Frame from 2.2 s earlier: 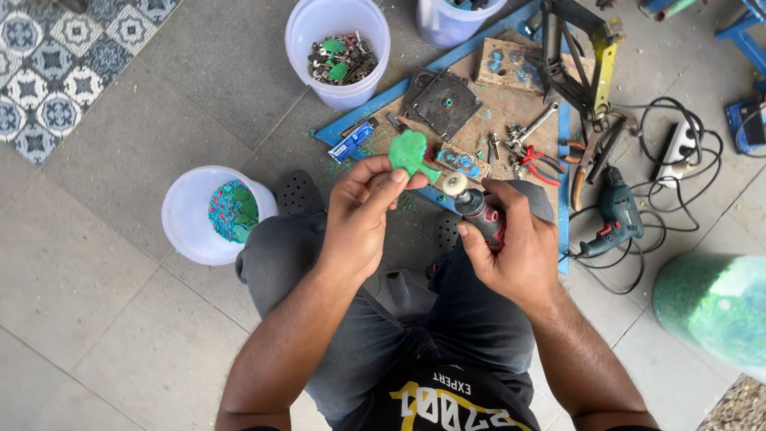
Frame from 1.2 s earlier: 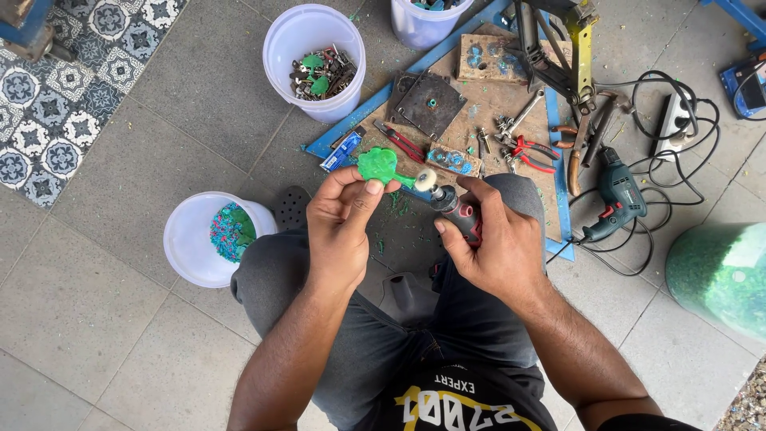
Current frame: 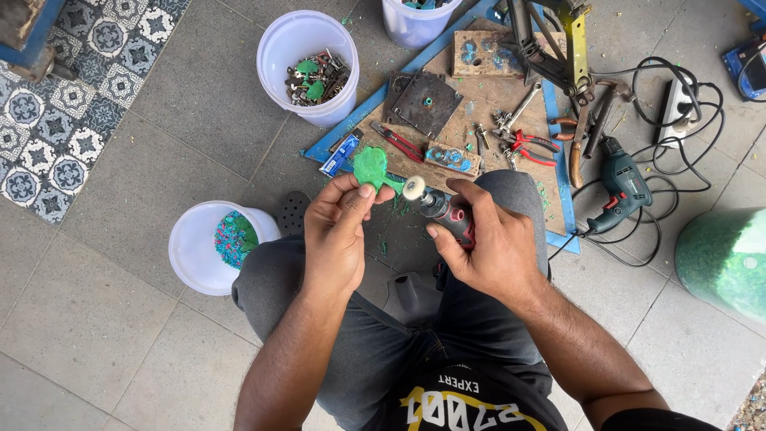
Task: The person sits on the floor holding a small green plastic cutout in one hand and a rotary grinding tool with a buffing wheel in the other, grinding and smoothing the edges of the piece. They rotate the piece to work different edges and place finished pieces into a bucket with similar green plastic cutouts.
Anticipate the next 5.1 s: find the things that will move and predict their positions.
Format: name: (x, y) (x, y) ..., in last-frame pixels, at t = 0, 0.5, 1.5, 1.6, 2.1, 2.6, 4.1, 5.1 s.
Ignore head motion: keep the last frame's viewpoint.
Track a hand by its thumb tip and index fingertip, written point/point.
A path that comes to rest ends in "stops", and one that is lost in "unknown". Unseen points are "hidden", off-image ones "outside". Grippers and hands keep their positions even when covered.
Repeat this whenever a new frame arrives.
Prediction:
green tree-shaped plastic cutout: (371, 168) (371, 167) (409, 183) (410, 183) (417, 184) (417, 185) (414, 190) (414, 191)
rotary tool with buffing wheel: (448, 214) (450, 218) (452, 235) (450, 233) (450, 234) (447, 237) (444, 244) (447, 236)
left hand: (367, 192)/(371, 180) (367, 188)/(369, 179) (384, 182)/(397, 165) (385, 182)/(399, 166) (393, 186)/(406, 169) (393, 186)/(407, 170) (394, 189)/(412, 174) (392, 188)/(406, 171)
right hand: (431, 230)/(457, 184) (434, 230)/(460, 184) (435, 249)/(447, 209) (433, 247)/(444, 211) (431, 245)/(445, 211) (430, 250)/(443, 217) (427, 255)/(436, 221) (429, 249)/(441, 217)

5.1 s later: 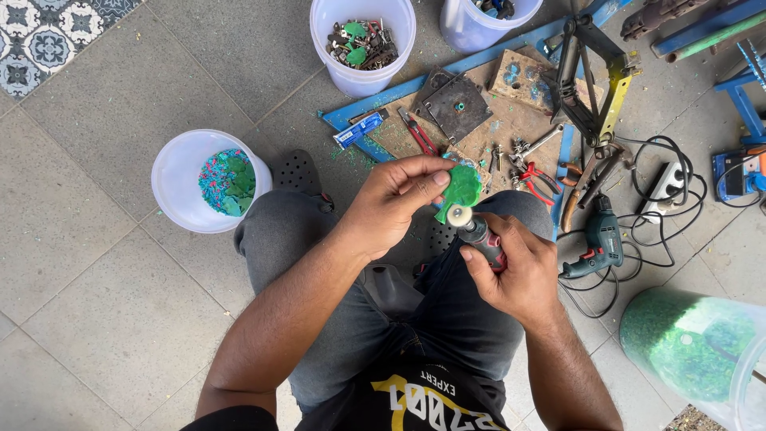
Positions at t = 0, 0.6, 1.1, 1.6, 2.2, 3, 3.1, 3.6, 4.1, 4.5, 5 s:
green tree-shaped plastic cutout: (462, 188) (453, 178) (460, 174) (460, 176) (456, 181) (449, 190) (450, 191) (453, 192) (453, 198) stops
rotary tool with buffing wheel: (482, 241) (491, 235) (487, 233) (487, 231) (483, 236) (482, 248) (482, 247) (482, 253) (476, 259) stops
left hand: (442, 178)/(457, 167) (434, 173)/(446, 162) (436, 174)/(441, 162) (436, 182)/(439, 166) (432, 181)/(439, 165) (433, 181)/(451, 171) (435, 182)/(453, 172) (437, 184)/(453, 175) (438, 187)/(455, 178) stops
right hand: (461, 248)/(481, 220) (470, 244)/(492, 219) (467, 240)/(494, 214) (467, 238)/(494, 212) (464, 242)/(490, 215) (457, 254)/(479, 222) (456, 254)/(479, 222) (457, 262)/(476, 228) (455, 269)/(468, 232) stops

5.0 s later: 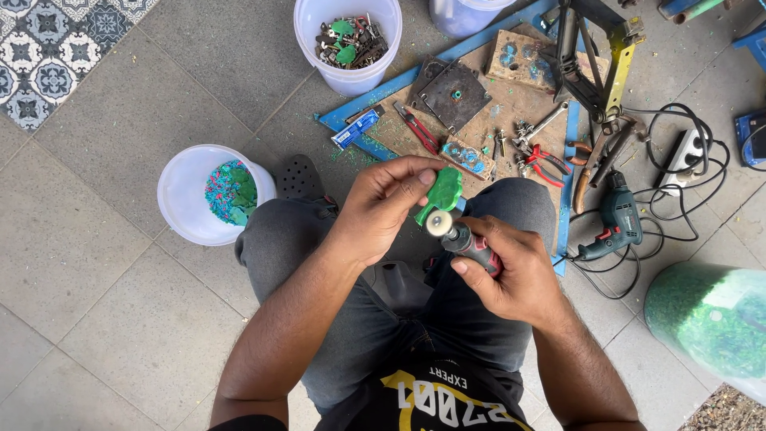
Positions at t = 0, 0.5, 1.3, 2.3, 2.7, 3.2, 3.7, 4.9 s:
green tree-shaped plastic cutout: (444, 192) (431, 154) (433, 152) (423, 153) stops
rotary tool with buffing wheel: (469, 247) (478, 236) (483, 228) (484, 219) (483, 218) (486, 218) (484, 219) (479, 221)
left hand: (429, 178)/(446, 170) (409, 153)/(421, 144) (416, 167)/(427, 158) (412, 168)/(417, 152) stops
right hand: (451, 264)/(456, 224) (459, 250)/(470, 218) (464, 236)/(484, 206) (465, 227)/(488, 199) (464, 227)/(489, 198) (466, 226)/(491, 197) (465, 228)/(489, 198) (460, 230)/(481, 201)

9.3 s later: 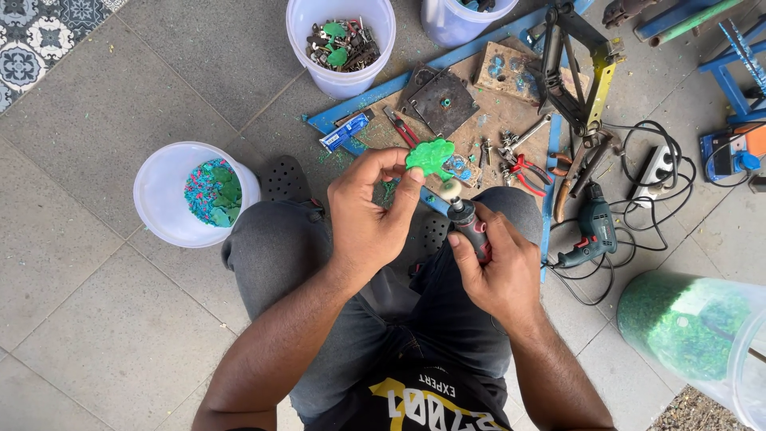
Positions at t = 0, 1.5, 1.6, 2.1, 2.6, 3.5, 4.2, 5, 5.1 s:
green tree-shaped plastic cutout: (431, 158) (441, 164) (439, 161) (443, 164) (451, 169) (435, 165) (438, 200) stops
rotary tool with buffing wheel: (469, 226) (476, 224) (474, 223) (476, 221) (477, 221) (484, 231) (473, 239) (474, 237) (467, 249)
left hand: (420, 170)/(413, 157) (427, 179)/(424, 168) (427, 177)/(422, 169) (427, 181)/(423, 170) (432, 185)/(431, 171) (420, 175)/(419, 162) (429, 199)/(435, 181) (429, 196)/(432, 179) (428, 193)/(432, 177)
right hand: (454, 234)/(475, 206) (457, 231)/(481, 203) (456, 232)/(479, 203) (456, 230)/(481, 201) (455, 230)/(480, 199) (471, 238)/(486, 210) (457, 246)/(470, 215) (455, 251)/(467, 219) (456, 257)/(466, 223)

